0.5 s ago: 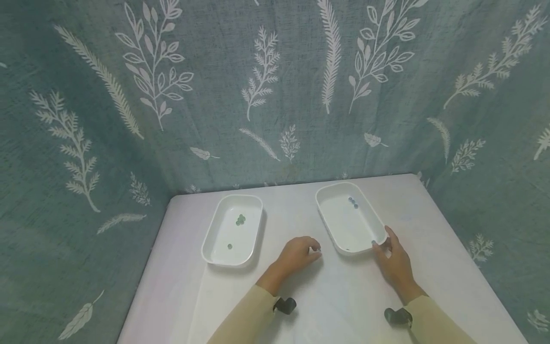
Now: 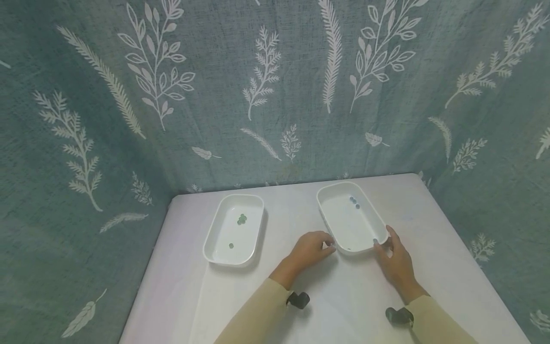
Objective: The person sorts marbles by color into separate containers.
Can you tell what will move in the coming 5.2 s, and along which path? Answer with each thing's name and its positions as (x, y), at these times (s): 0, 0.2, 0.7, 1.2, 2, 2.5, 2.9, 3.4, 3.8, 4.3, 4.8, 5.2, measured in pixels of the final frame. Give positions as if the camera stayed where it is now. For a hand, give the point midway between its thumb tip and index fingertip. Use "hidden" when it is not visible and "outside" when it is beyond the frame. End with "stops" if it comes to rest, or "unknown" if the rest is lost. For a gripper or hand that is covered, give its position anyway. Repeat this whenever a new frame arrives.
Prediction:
blue glass marble: (333, 246) (336, 243) (341, 241) (342, 203) hidden hidden hidden hidden hidden hidden hidden hidden
left hand: (327, 245) (330, 243) (334, 241) (333, 242) (314, 244) (301, 248) (298, 254) (300, 255) (300, 257) (297, 254) stops

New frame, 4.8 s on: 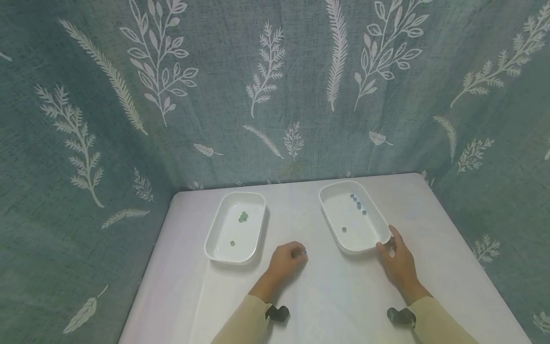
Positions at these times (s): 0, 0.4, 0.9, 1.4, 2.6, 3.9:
blue glass marble: (304, 252) (305, 250) (310, 243) (320, 236) (340, 237) hidden
left hand: (299, 252) (299, 251) (305, 242) (315, 237) (335, 238) (331, 239)

